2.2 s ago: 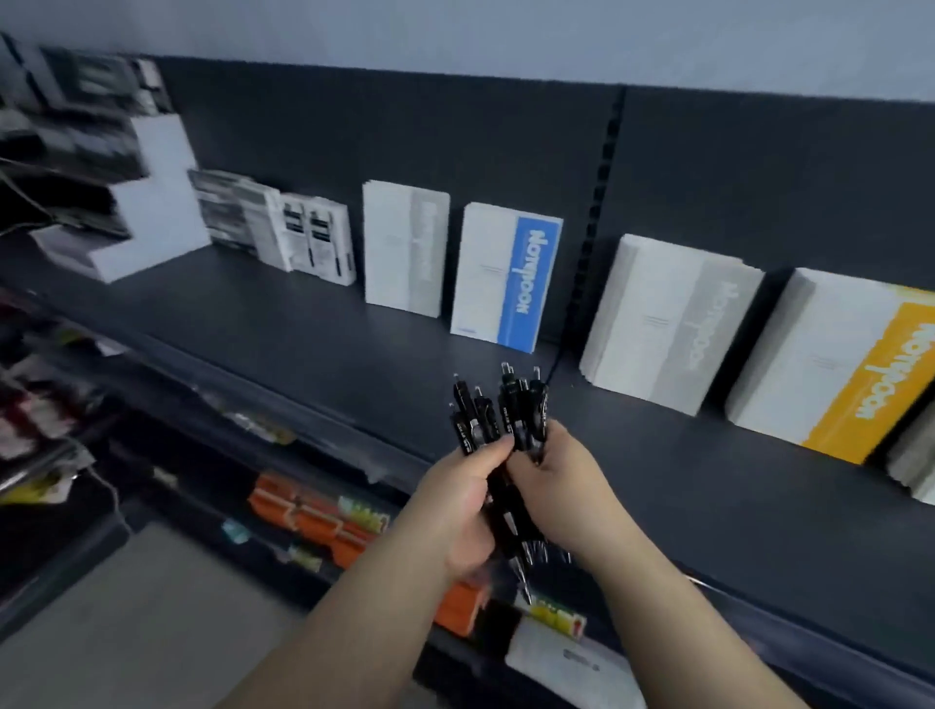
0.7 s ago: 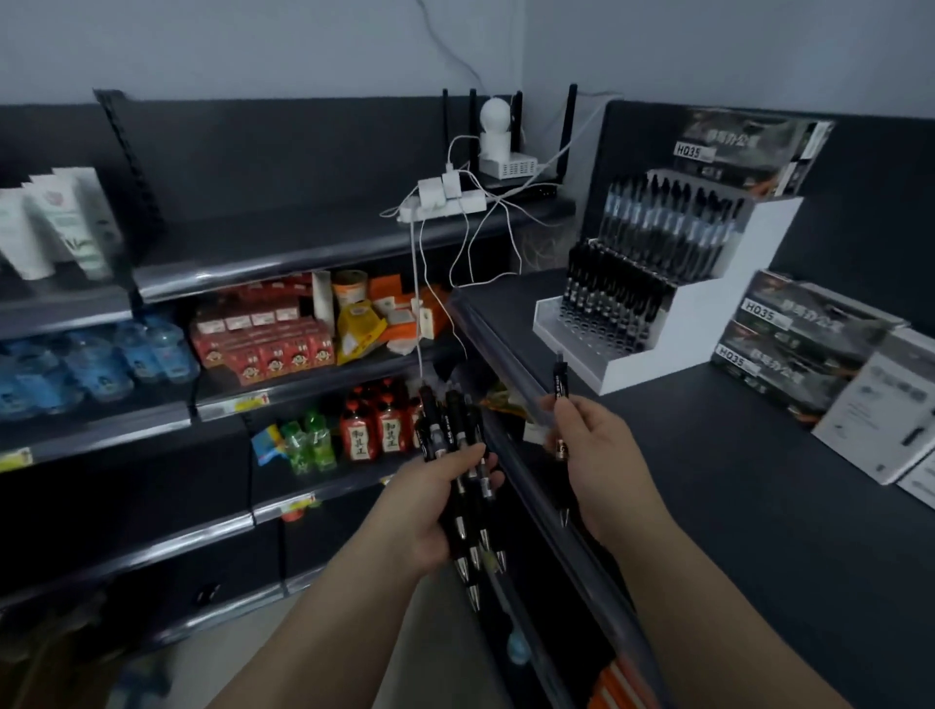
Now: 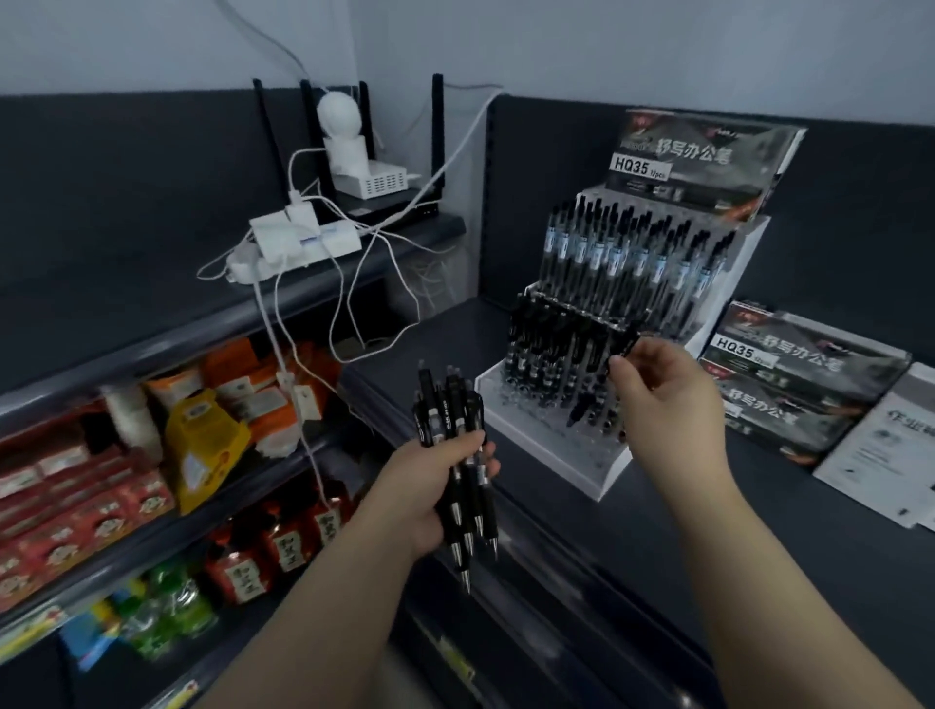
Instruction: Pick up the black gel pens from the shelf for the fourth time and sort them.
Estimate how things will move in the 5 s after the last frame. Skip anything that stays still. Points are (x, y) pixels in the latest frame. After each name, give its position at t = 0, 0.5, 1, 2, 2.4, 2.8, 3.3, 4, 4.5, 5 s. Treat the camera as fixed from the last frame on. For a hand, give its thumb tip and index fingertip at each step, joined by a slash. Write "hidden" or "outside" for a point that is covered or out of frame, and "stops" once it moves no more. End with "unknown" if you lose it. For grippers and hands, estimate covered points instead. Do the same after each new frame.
bunch of black gel pens: (456, 468) (475, 384) (462, 365) (451, 395) (452, 392) (451, 386) (461, 404) (472, 400) (474, 403) (482, 407)
black gel pen: (602, 374) (574, 349) (572, 361) (560, 367) (582, 363) (580, 369) hidden hidden hidden hidden
black gel pen: hidden hidden hidden hidden hidden hidden (512, 379) (602, 379) hidden hidden
left hand: (485, 435)/(490, 437) (506, 365)/(511, 368) (491, 351)/(496, 352) (487, 386)/(492, 386) (487, 382)/(491, 381) (485, 378)/(490, 378) (498, 393)/(514, 392) (501, 389)/(510, 391) (510, 396)/(524, 391) (525, 406)/(537, 396)
right hand: (617, 352)/(620, 344) (581, 328)/(595, 315) (570, 355)/(580, 357) (586, 335)/(577, 345) (595, 338)/(607, 344) (575, 355)/(600, 360) (522, 366)/(508, 377) (605, 366)/(616, 369) (537, 363)/(540, 374) (529, 380)/(532, 389)

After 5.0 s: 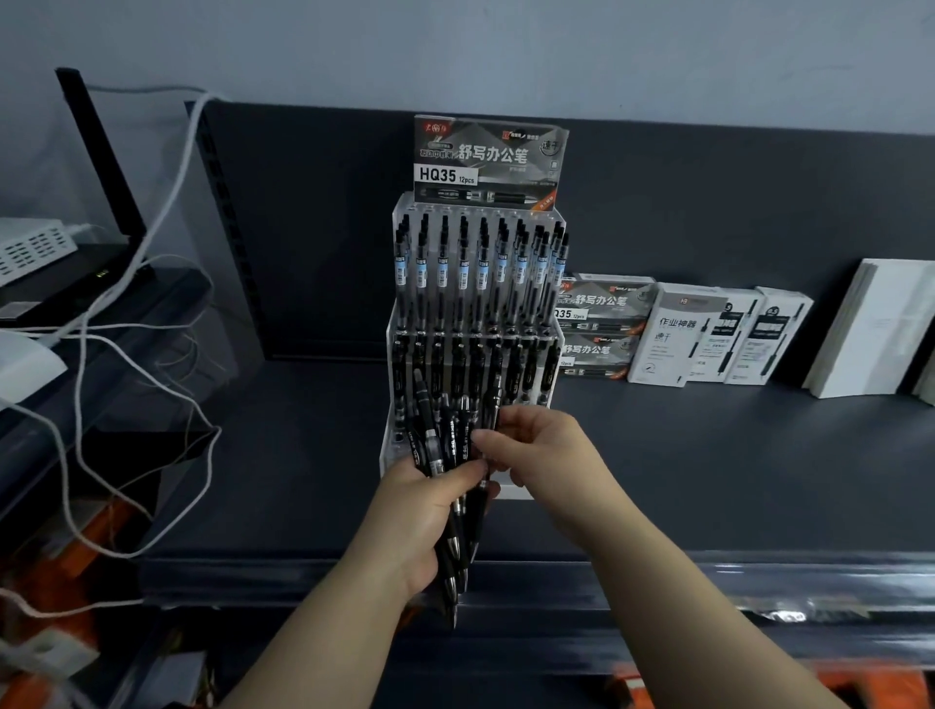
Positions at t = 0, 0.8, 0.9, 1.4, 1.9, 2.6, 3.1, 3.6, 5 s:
bunch of black gel pens: (443, 490) (434, 470) (436, 469) (440, 465) (462, 481) (461, 470) (459, 476) (429, 494) (287, 491)
black gel pen: (488, 431) (530, 393) (530, 393) (530, 397) hidden hidden hidden hidden hidden
black gel pen: hidden hidden hidden hidden (524, 440) (565, 371) (548, 390) hidden hidden
black gel pen: hidden hidden hidden hidden hidden hidden hidden (453, 462) (392, 395)
left hand: (488, 460)/(497, 443) (469, 430)/(466, 425) (470, 430)/(467, 425) (481, 435)/(478, 429) (504, 447)/(509, 441) (479, 426)/(490, 431) (477, 434)/(483, 435) (458, 447)/(471, 440) (316, 460)/(328, 444)
right hand: (473, 431)/(477, 438) (533, 387)/(533, 377) (534, 388)/(534, 389) (532, 389)/(536, 383) (525, 394)/(523, 408) (568, 345)/(566, 335) (551, 381)/(554, 389) (453, 426)/(458, 427) (397, 387)/(400, 404)

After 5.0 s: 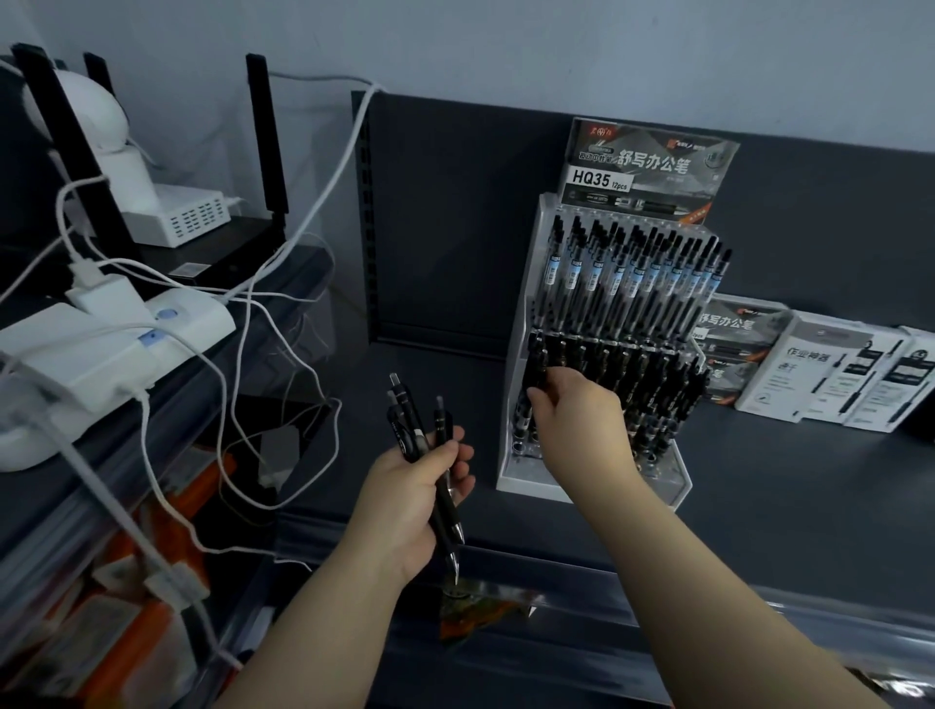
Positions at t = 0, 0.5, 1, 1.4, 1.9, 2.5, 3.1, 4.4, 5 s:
bunch of black gel pens: (428, 471) (467, 487) (451, 482) (445, 478) (454, 478) (454, 481) (500, 499) (478, 442) (540, 457)
black gel pen: hidden (502, 474) (577, 392) (570, 377) (553, 399) (551, 393) hidden hidden hidden
black gel pen: hidden hidden hidden hidden hidden hidden (539, 441) (569, 401) hidden
left hand: (457, 445)/(468, 431) (511, 469)/(528, 461) (481, 445)/(498, 449) (455, 419)/(487, 437) (470, 428)/(487, 421) (476, 434)/(494, 425) (533, 464)/(555, 484) (477, 407)/(492, 400) (555, 421)/(571, 408)
right hand: (536, 384)/(538, 402) (496, 434)/(495, 456) (586, 343)/(591, 350) (578, 346)/(582, 349) (550, 392)/(561, 409) (547, 392)/(571, 416) (518, 437)/(535, 472) (569, 389)/(572, 390) (553, 401)/(545, 409)

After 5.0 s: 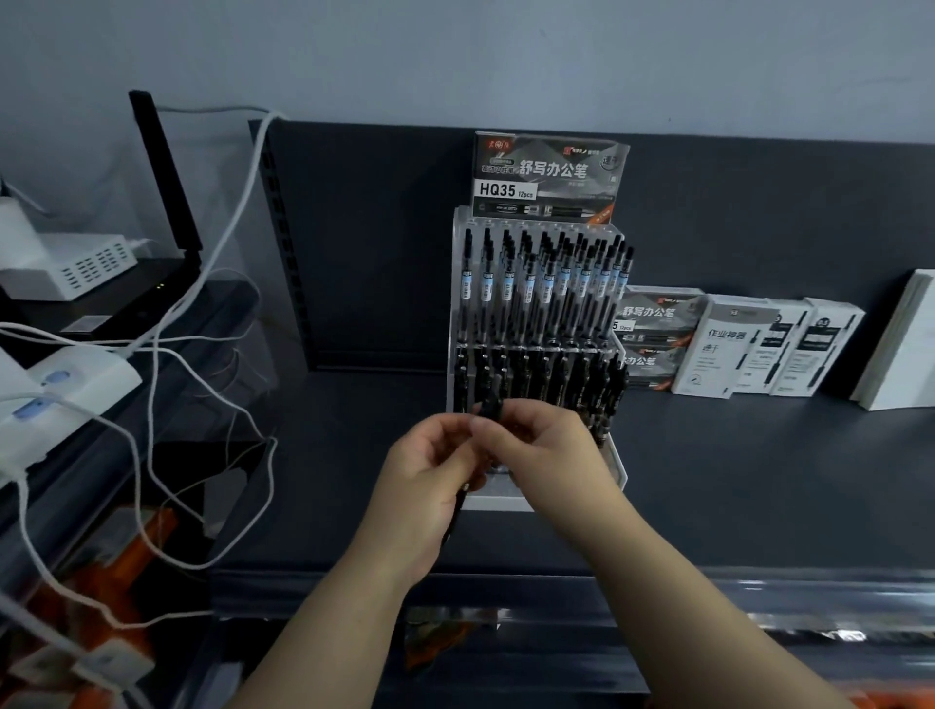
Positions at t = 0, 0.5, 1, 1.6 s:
bunch of black gel pens: (467, 475) (546, 394) (526, 410) (521, 409)
left hand: (479, 437)/(494, 422) (448, 454)/(448, 444) (449, 449)/(450, 423) (451, 449)/(452, 425)
right hand: (473, 418)/(467, 427) (546, 365)/(552, 385) (517, 413)/(529, 429) (512, 416)/(532, 433)

